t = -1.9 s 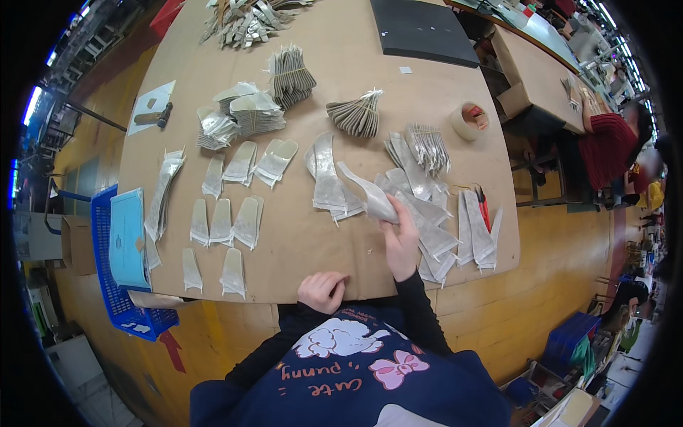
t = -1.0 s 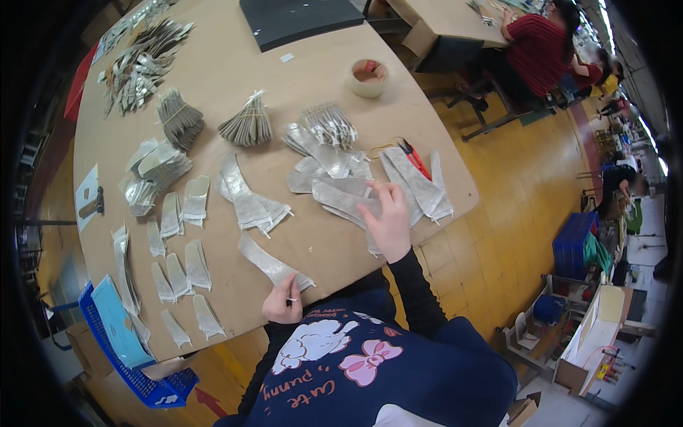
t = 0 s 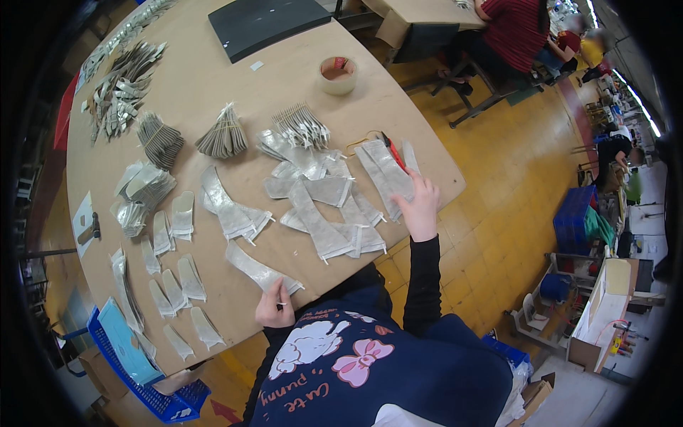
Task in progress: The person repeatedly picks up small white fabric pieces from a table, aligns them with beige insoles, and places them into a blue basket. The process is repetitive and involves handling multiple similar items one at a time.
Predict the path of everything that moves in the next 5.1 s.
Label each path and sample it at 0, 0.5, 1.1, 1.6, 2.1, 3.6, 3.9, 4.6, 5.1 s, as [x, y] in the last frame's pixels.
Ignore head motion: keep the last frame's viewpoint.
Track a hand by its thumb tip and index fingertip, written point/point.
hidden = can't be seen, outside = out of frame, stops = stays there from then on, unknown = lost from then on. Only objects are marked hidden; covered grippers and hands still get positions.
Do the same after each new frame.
long curved silvery fabric piece: [411, 160] [413, 176] [417, 184] stops
long curved silvery fabric piece: [225, 208] [225, 208] [225, 208] [225, 208] [225, 208] [236, 204] [233, 204] [255, 185] [238, 217]
long curved silvery fabric piece: [391, 176] [356, 170] stops
right hand: [401, 191]/[411, 177] [413, 170]/[420, 160] [360, 214]/[353, 198] [376, 206]/[371, 195] [338, 214]/[331, 199] [249, 221]/[250, 201] [245, 219]/[248, 202] [276, 201]/[275, 196] [258, 212]/[261, 211]

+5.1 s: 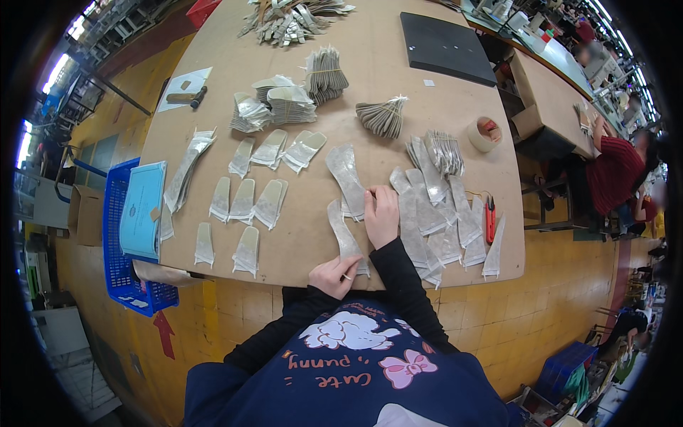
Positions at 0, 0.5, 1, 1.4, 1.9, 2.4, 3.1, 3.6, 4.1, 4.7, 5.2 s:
long curved silvery fabric piece: hidden [406, 223] [396, 214] [381, 198] [390, 173] [377, 172] stops
long curved silvery fabric piece: hidden hidden hidden hidden [429, 172] [429, 172] [429, 172] [425, 166] [426, 160] [454, 159] [437, 149]
left hand: [356, 265]/[358, 258] [352, 264]/[355, 257] [343, 268]/[347, 259] [348, 271]/[354, 261] [350, 272]/[356, 260] [346, 270]/[352, 260] [336, 262]/[339, 248] [308, 255]/[311, 250] [309, 258]/[314, 250] [314, 256]/[316, 250] [316, 256]/[317, 251]
right hand: [369, 192]/[370, 193] [359, 197]/[367, 195] [397, 235]/[408, 224] [360, 211]/[369, 198] [386, 199]/[390, 194] [361, 206]/[365, 195] [457, 354]/[434, 348] [429, 173]/[429, 159] [424, 181]/[434, 171] [473, 156]/[473, 153] [448, 169]/[452, 162]

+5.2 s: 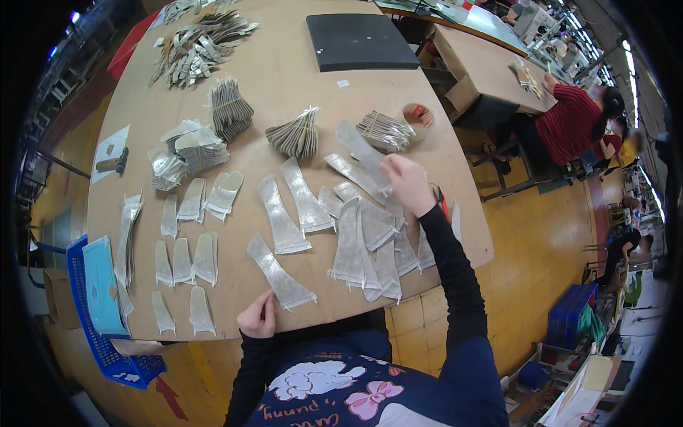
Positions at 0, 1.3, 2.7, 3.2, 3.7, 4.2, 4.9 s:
long curved silvery fabric piece: hidden hidden [422, 271] [427, 268] [428, 266] [416, 270] [387, 269]
long curved silvery fabric piece: [365, 153] [372, 158] [382, 166] stops
long curved silvery fabric piece: [348, 243] [348, 243] [348, 234] [335, 230] [330, 244] [319, 241] [319, 241]
left hand: [269, 298]/[268, 293] [262, 298]/[262, 290] [345, 282]/[364, 269] [348, 279]/[352, 266] [318, 264]/[315, 245] [347, 283]/[356, 269] [368, 291]/[371, 271]
right hand: [382, 172]/[385, 163] [366, 179]/[369, 160] [432, 265]/[418, 262] [434, 266]/[431, 278] [434, 265]/[427, 272] [421, 270]/[422, 283] [391, 281]/[397, 279]

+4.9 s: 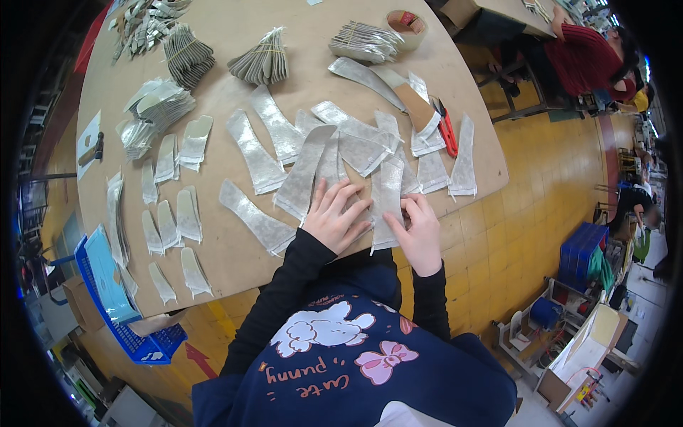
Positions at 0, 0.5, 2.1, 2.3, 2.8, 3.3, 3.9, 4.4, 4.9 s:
long curved silvery fabric piece: [255, 219] [255, 219] [279, 240] [269, 238] [248, 248] [244, 251] [242, 235] [239, 246] [237, 259]
long curved silvery fabric piece: [386, 197] [458, 215] [300, 230] [292, 228] [274, 233] [273, 234] [266, 219] [268, 225] [270, 232]
short beige-tipped fabric piece: [166, 158] [166, 158] [166, 158] [166, 158] [166, 158] [166, 158] [166, 158] [166, 158] [182, 147]
left hand: [366, 224]/[368, 201] [366, 230]/[370, 208] [306, 239]/[304, 222] [221, 262]/[214, 249] [144, 342]/[136, 359] [167, 278]/[146, 281] [299, 202]/[300, 196] [279, 209]/[278, 198] [182, 153]/[165, 150]
right hand: [392, 211]/[399, 208] [446, 227]/[453, 212] [285, 232]/[281, 223] [279, 219]/[279, 212] [274, 234]/[270, 219] [273, 236]/[271, 221] [292, 227]/[287, 215] [284, 230]/[282, 222] [271, 232]/[267, 217]

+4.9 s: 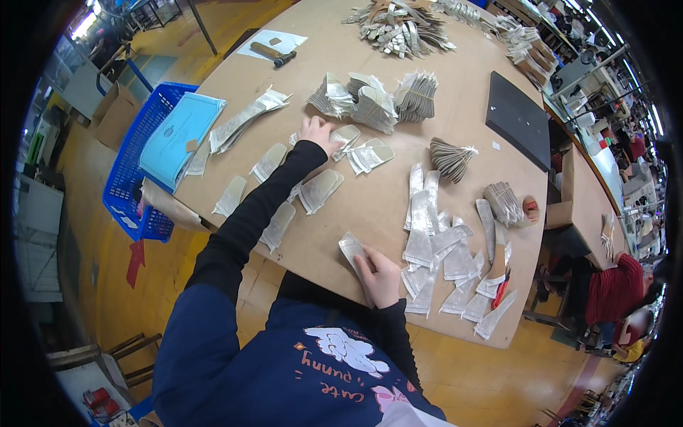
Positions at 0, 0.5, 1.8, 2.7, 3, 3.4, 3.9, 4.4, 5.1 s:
long curved silvery fabric piece: [355, 256] [361, 253] [377, 251] [377, 251] [377, 251] [377, 251] [377, 251] [377, 251] [372, 262]
long curved silvery fabric piece: [356, 257] [355, 254] [385, 280] [380, 279] [388, 284] [363, 279] [358, 279] [356, 284] [371, 262]
short beige-tipped fabric piece: [344, 140] [339, 139] [332, 245] [325, 254] [331, 258] [336, 263] [336, 264] [335, 268] [286, 265]
short beige-tipped fabric piece: [346, 143] [347, 145] [331, 247] [339, 238] stops
left hand: [339, 143]/[329, 126] [337, 153]/[330, 134] [316, 244]/[316, 239] [320, 252]/[326, 246] [325, 258]/[331, 250] [340, 268]/[350, 258] [339, 271]/[351, 262] [349, 280]/[351, 270] [269, 253]/[292, 252]
right hand: [357, 258]/[364, 247] [359, 258]/[365, 248] [387, 273]/[392, 265] [382, 264]/[380, 258] [384, 290]/[387, 267] [371, 290]/[376, 270] [365, 290]/[370, 270] [364, 289]/[368, 277] [374, 268]/[380, 255]

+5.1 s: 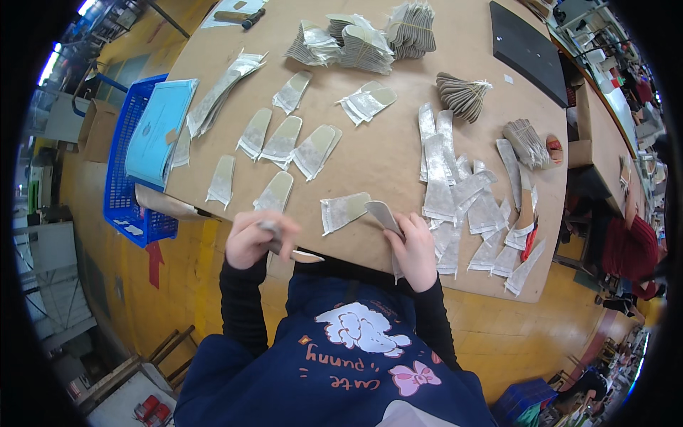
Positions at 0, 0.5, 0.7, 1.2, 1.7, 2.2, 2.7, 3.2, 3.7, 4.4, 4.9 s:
long curved silvery fabric piece: [388, 226] [427, 248] [421, 247] [424, 271] [416, 271] [409, 268] [408, 268] [404, 275] [406, 266] [407, 244] [370, 226]
long curved silvery fabric piece: [387, 223] [424, 252] [420, 250] [418, 274] [407, 274] [399, 271] [398, 270] [396, 276] [403, 267] [401, 246] [373, 224]
short beige-tipped fabric piece: [290, 248] [321, 248] [332, 248] [359, 248] [369, 239] [373, 247] [368, 252] [369, 261] [363, 219] [422, 183] [360, 197]
short beige-tipped fabric piece: [345, 211] [351, 220] [350, 217] [387, 251] [389, 242] [393, 247] [387, 249] [384, 260] [401, 213] [409, 193] [358, 195]
left hand: [268, 238]/[294, 231] [341, 227]/[330, 211] [350, 228]/[336, 216] [382, 258]/[388, 248] [380, 244]/[382, 243] [384, 256]/[383, 258] [380, 265]/[380, 260] [381, 274]/[381, 265] [304, 174]/[354, 166] [383, 241]/[387, 208] [381, 220]/[364, 198]
right hand: [392, 229]/[396, 214] [427, 250]/[426, 236] [423, 249]/[422, 234] [417, 256]/[414, 237] [416, 261]/[417, 244] [414, 276]/[419, 263] [412, 273]/[417, 255] [411, 270]/[415, 261] [410, 253]/[412, 238] [415, 226]/[429, 198] [383, 228]/[384, 202]

